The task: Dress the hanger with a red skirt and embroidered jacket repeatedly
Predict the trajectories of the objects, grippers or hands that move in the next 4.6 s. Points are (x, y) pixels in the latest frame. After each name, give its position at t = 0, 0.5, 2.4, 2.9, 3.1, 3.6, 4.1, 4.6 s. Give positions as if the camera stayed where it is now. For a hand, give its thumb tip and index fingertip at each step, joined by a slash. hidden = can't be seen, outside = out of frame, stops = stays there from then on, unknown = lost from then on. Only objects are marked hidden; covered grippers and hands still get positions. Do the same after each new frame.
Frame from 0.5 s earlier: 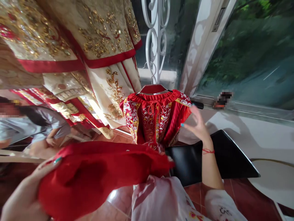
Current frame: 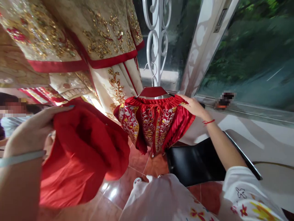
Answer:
red embroidered jacket: hidden (120, 136) (129, 140) (144, 135) (148, 133) (148, 129) (142, 123) (137, 120)
red pleated embroidered skirt: (154, 122) (159, 132) hidden hidden hidden (179, 136) (179, 136) (170, 137)
right hand: (178, 103)/(174, 94) (176, 110)/(172, 99) unknown

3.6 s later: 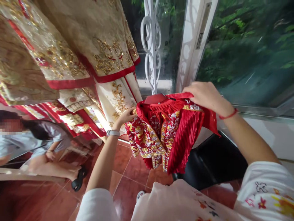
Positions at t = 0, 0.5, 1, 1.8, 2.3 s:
red embroidered jacket: (151, 132) (144, 127) (139, 126) (144, 124) (149, 127)
red pleated embroidered skirt: (178, 135) (178, 135) (171, 137) (170, 135) hidden
left hand: (139, 115)/(140, 113) (136, 111)/(133, 107) (163, 118)/(166, 107) (179, 107)/(180, 104) unknown
right hand: (187, 94)/(184, 95) (182, 103)/(181, 97) (179, 102)/(179, 100) (195, 101)/(187, 97) (178, 132)/(175, 120)

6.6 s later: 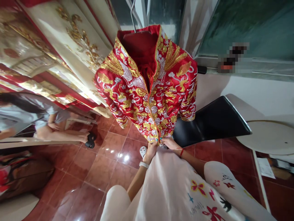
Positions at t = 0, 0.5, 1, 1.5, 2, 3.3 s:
left hand: (158, 140)/(158, 136) (158, 141)/(157, 139) (157, 139)/(157, 140) (156, 139)/(157, 139) (156, 137)/(156, 136) (154, 115)/(149, 106)
right hand: (160, 139)/(158, 134) (160, 137)/(160, 132) (161, 135)/(162, 139) (156, 139)/(159, 140) (154, 129)/(158, 131) unknown

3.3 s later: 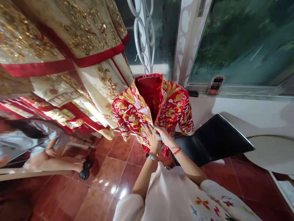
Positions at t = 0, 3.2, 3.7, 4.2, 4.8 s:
red embroidered jacket: (152, 109) (154, 116) (155, 118) (142, 110) (144, 111)
left hand: (158, 134)/(153, 126) (139, 140)/(135, 137) (142, 149)/(141, 145) (146, 123)/(147, 114) (148, 105)/(148, 103)

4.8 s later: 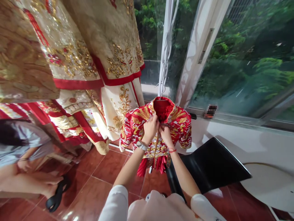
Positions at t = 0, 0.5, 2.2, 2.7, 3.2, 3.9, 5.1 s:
red embroidered jacket: (156, 128) (159, 126) hidden (227, 173) stops
red pleated embroidered skirt: (154, 165) (154, 165) (168, 143) (157, 137) stops
left hand: (157, 122)/(158, 121) (131, 115)/(126, 111) (163, 133)/(162, 134) (161, 178)/(164, 178) (171, 178)/(171, 175) (158, 136)/(160, 135) (135, 119)/(133, 108)
right hand: (158, 129)/(157, 133) (176, 148)/(184, 145) unknown

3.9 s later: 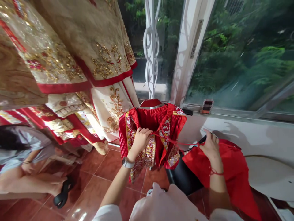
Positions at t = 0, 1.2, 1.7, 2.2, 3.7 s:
red pleated embroidered skirt: (152, 136) (150, 135) (150, 152) (155, 172) (149, 155)
left hand: (150, 134)/(153, 133) (127, 118)/(125, 108) unknown
right hand: (199, 141)/(202, 130) (172, 110)/(173, 103) (174, 143)/(169, 141) (176, 162)/(170, 161) (166, 150)/(165, 141)

